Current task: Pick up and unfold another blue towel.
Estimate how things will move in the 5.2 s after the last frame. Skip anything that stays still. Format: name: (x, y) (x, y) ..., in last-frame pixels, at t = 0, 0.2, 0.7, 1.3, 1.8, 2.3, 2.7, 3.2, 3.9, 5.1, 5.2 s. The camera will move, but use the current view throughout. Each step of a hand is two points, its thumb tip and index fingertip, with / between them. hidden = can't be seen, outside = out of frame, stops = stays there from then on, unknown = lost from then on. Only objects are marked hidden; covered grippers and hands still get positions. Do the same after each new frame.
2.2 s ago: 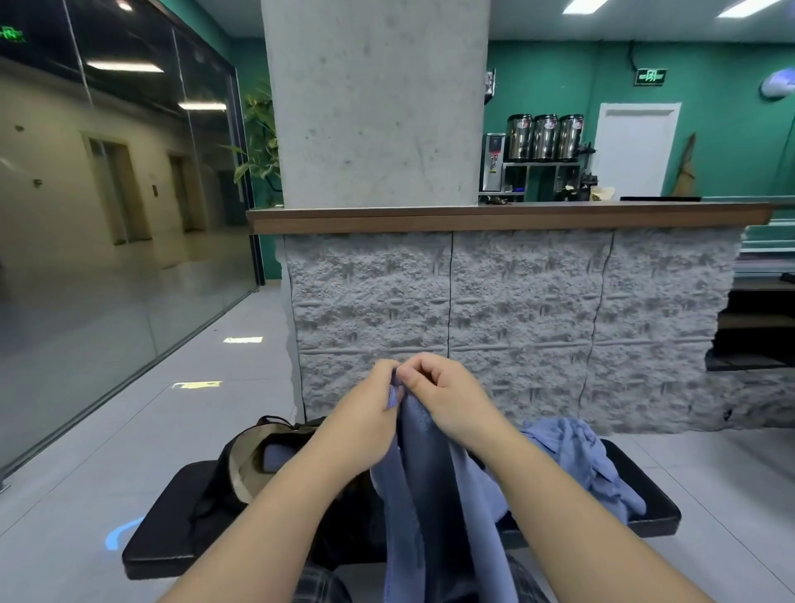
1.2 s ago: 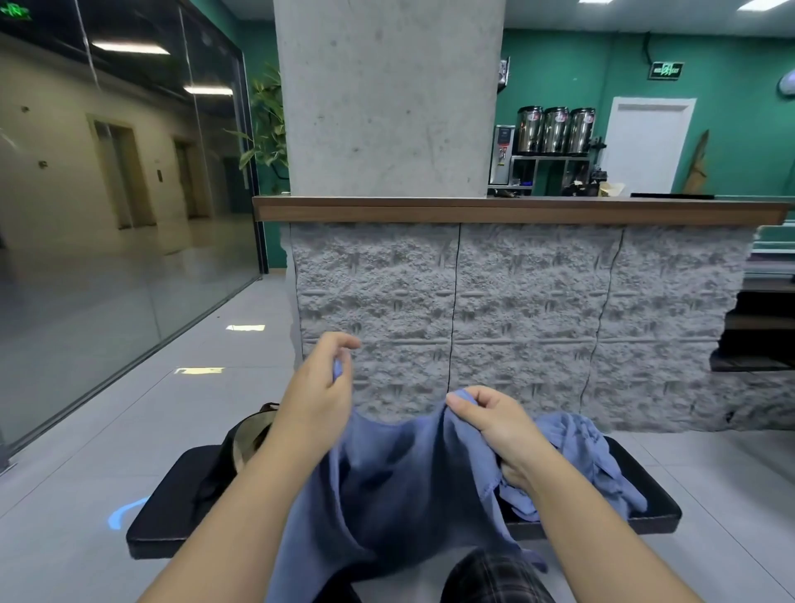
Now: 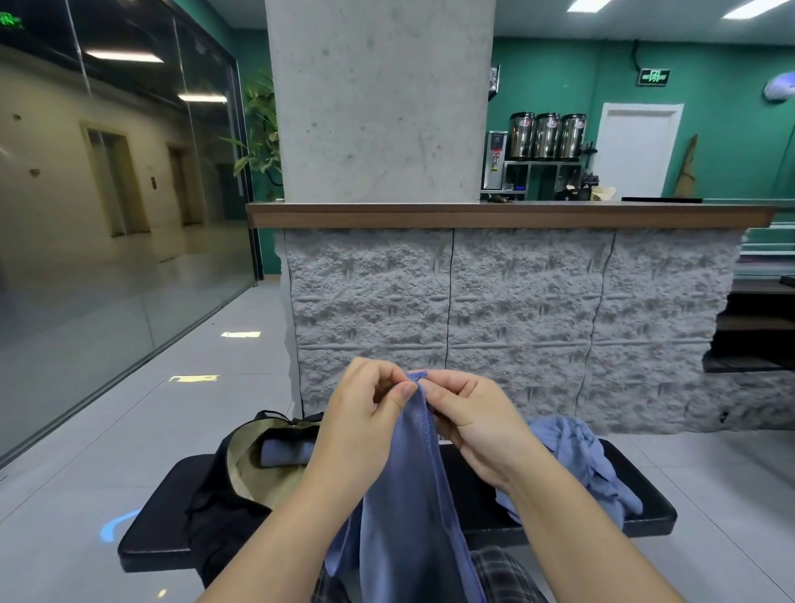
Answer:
blue towel: (407, 504) (407, 504) (401, 510) (434, 449) (457, 442) (523, 436) (487, 447) (520, 430) (484, 446) (408, 457) (401, 453)
left hand: (408, 380)/(412, 388) (407, 379)/(409, 390) (408, 376)/(410, 381) (386, 445)/(383, 451) (335, 387)/(325, 383) (431, 444)/(428, 422) (393, 464)/(374, 461) (413, 450)/(413, 426) (377, 432)/(355, 442) (300, 378)/(292, 398) (301, 381)/(299, 391)
right hand: (415, 385)/(398, 380) (414, 385)/(395, 386) (402, 398)/(396, 391) (486, 299)/(473, 302) (532, 316)/(537, 333) (520, 308)/(517, 317) (528, 306)/(522, 311) (532, 312)/(523, 318) (554, 322)/(548, 333) (526, 383)/(535, 400) (513, 391)/(520, 393)

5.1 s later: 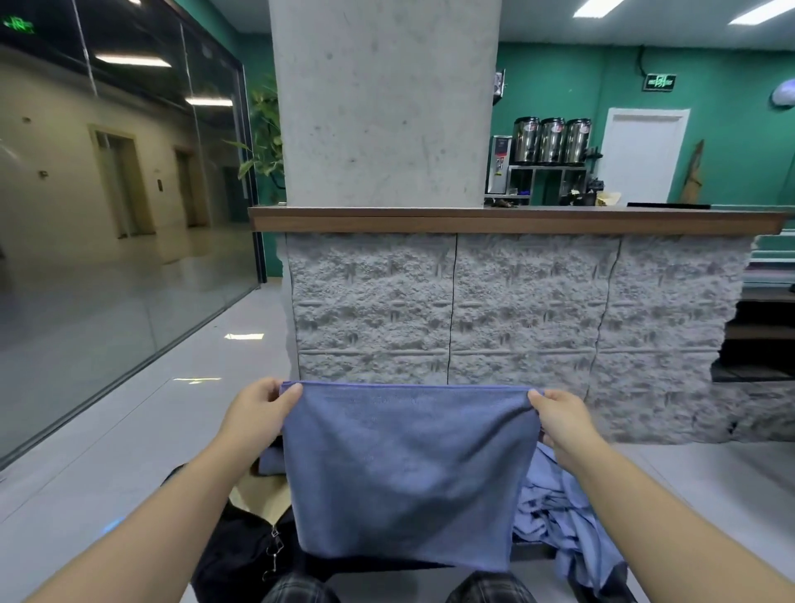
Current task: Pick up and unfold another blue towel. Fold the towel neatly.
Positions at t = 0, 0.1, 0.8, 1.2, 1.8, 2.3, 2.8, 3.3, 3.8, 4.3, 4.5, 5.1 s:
blue towel: (407, 472) (400, 468) (417, 497) (405, 503) (416, 483) (413, 477) (399, 494) (404, 487) (406, 482) (405, 490) stops
left hand: (296, 388)/(288, 409) (297, 391)/(295, 402) (413, 399)/(419, 397) (412, 400)/(399, 400) (363, 402)/(361, 401) (349, 433)/(336, 437) (370, 463)/(360, 450) (373, 445)/(371, 443) (380, 418)/(381, 418) (403, 515)/(397, 500) (386, 549)/(389, 529) (378, 573)/(387, 536)
right hand: (531, 395)/(540, 414) (517, 403)/(525, 406) (419, 389)/(403, 394) (408, 400)/(393, 396) (460, 380)/(457, 387) (452, 399)/(451, 407) (444, 449)/(442, 451) (437, 437)/(435, 437) (434, 415)/(432, 418) (420, 511)/(419, 502) (441, 529)/(452, 517) (443, 527)/(448, 512)

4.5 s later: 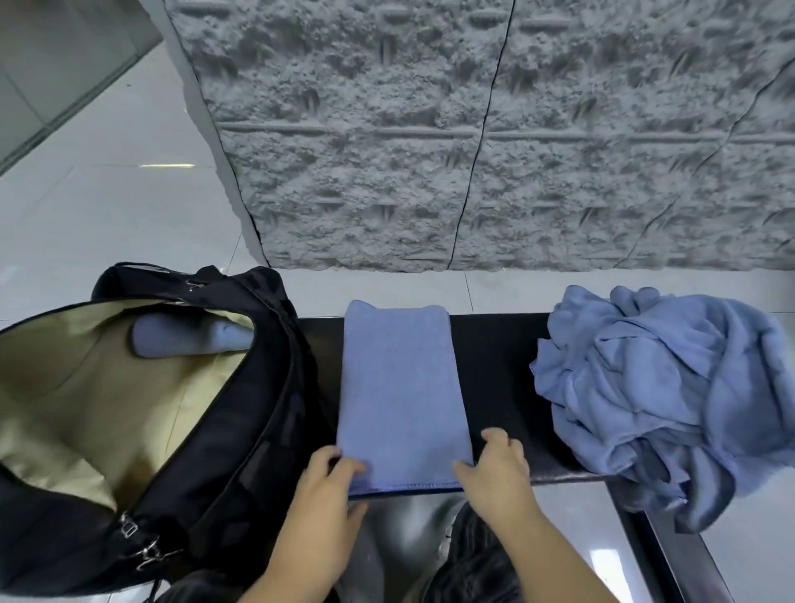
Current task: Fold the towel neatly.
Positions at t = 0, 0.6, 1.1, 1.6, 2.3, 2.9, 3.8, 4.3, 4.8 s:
left hand: (366, 496)/(371, 461) (352, 529)/(367, 482) (342, 506)/(388, 469) (325, 510)/(360, 475) (348, 471)/(367, 460) (355, 488)/(378, 468) (338, 523)/(367, 482) (354, 486)/(369, 471) (365, 502)/(393, 461)
right hand: (459, 459)/(476, 432) (464, 461)/(473, 438) (456, 461)/(439, 439) (438, 460)/(432, 455) (443, 449)/(453, 437) (423, 471)/(420, 448) (438, 448)/(428, 451) (438, 450)/(445, 454) (441, 450)/(440, 453)

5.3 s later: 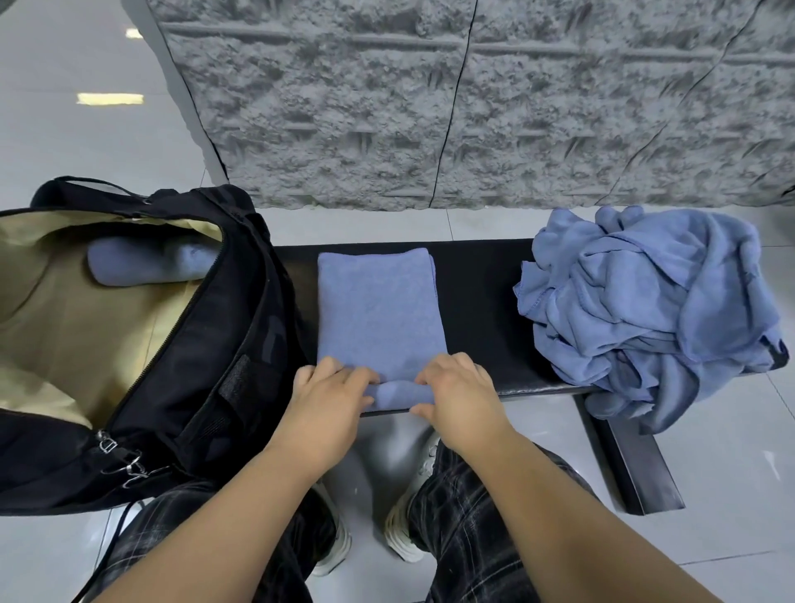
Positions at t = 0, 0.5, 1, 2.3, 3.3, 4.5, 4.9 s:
blue towel: (380, 333) (373, 330) (379, 340) (383, 329) (382, 308) (378, 318) (376, 324)
left hand: (361, 399)/(373, 387) (377, 436)/(365, 394) (364, 384)/(369, 376) (369, 330)/(378, 333) (367, 295)/(361, 294) (377, 350)/(345, 289) (388, 333)/(341, 256)
right hand: (405, 396)/(411, 370) (411, 359)/(413, 354) (416, 407)/(405, 381) (401, 364)/(403, 354) (413, 337)/(394, 316) (390, 339)/(402, 315) (403, 359)/(401, 309)

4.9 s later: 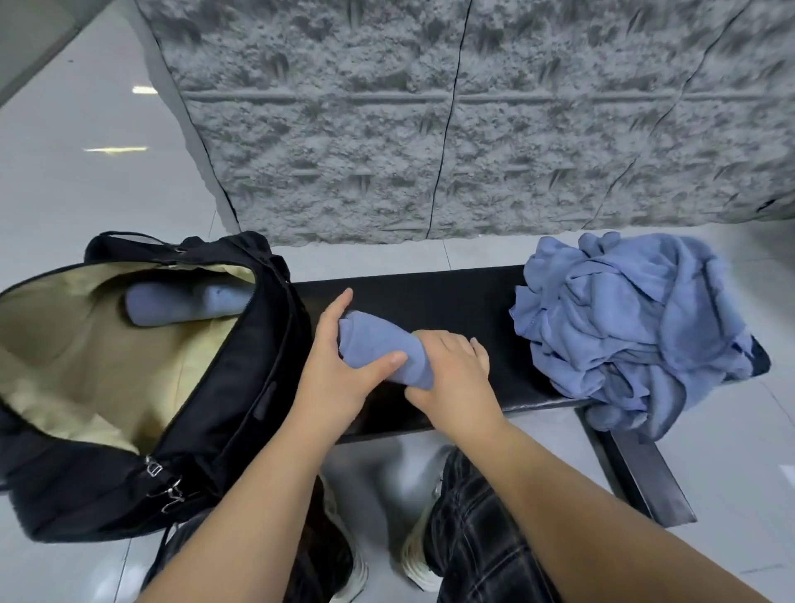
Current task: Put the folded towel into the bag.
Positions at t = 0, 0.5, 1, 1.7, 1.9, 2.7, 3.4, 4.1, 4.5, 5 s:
blue towel: (388, 348) (270, 348) (141, 288) (183, 329) (198, 334) (217, 326) (217, 324) (214, 324) (184, 327) (184, 327)
left hand: (400, 356)/(356, 290) (270, 374)/(233, 322) (61, 335)/(55, 299) (111, 368)/(95, 315) (145, 364)/(150, 330) (170, 335)/(182, 316) (197, 348)/(205, 304) (178, 332)/(195, 305) (321, 371)/(330, 330) (404, 429)/(407, 392)
right hand: (413, 380)/(409, 334) (291, 401)/(264, 315) (62, 327)/(102, 269) (211, 338)/(202, 313) (208, 342)/(198, 319) (231, 327)/(218, 302) (236, 346)/(227, 301) (243, 352)/(212, 311) (395, 355)/(382, 308) (562, 351)/(571, 324)

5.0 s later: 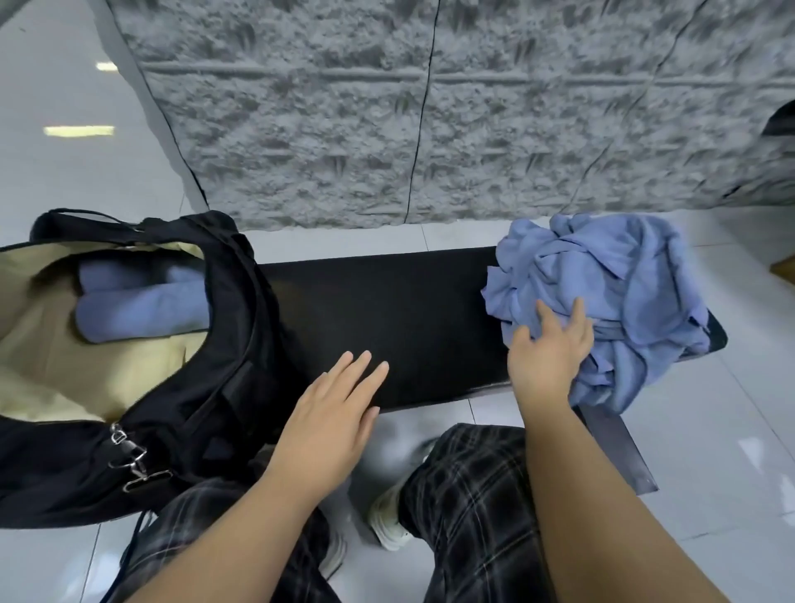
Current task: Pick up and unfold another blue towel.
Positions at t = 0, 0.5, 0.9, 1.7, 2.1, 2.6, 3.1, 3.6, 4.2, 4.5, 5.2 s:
blue towel: (581, 276) (585, 268) (458, 328) (390, 340) (398, 327) (360, 338) (401, 319) (384, 296) (379, 302) (378, 303) (370, 304)
left hand: (373, 408)/(377, 371) (377, 401)/(379, 357) (365, 340)/(374, 321) (334, 321)/(383, 288) (346, 338)/(356, 336) (352, 293)/(365, 297) (354, 353)/(356, 333) (347, 293)/(345, 285) (370, 371)/(372, 345) (355, 349)/(359, 337) (321, 293)/(338, 285)
right hand: (530, 329)/(540, 302) (557, 300)/(573, 276) (387, 322)/(369, 293) (360, 313)/(370, 246) (437, 289)/(444, 291) (333, 337)/(336, 313) (426, 264)/(414, 273) (425, 275)/(430, 252) (411, 262)/(410, 256) (354, 333)/(374, 328) (411, 290)/(419, 291)

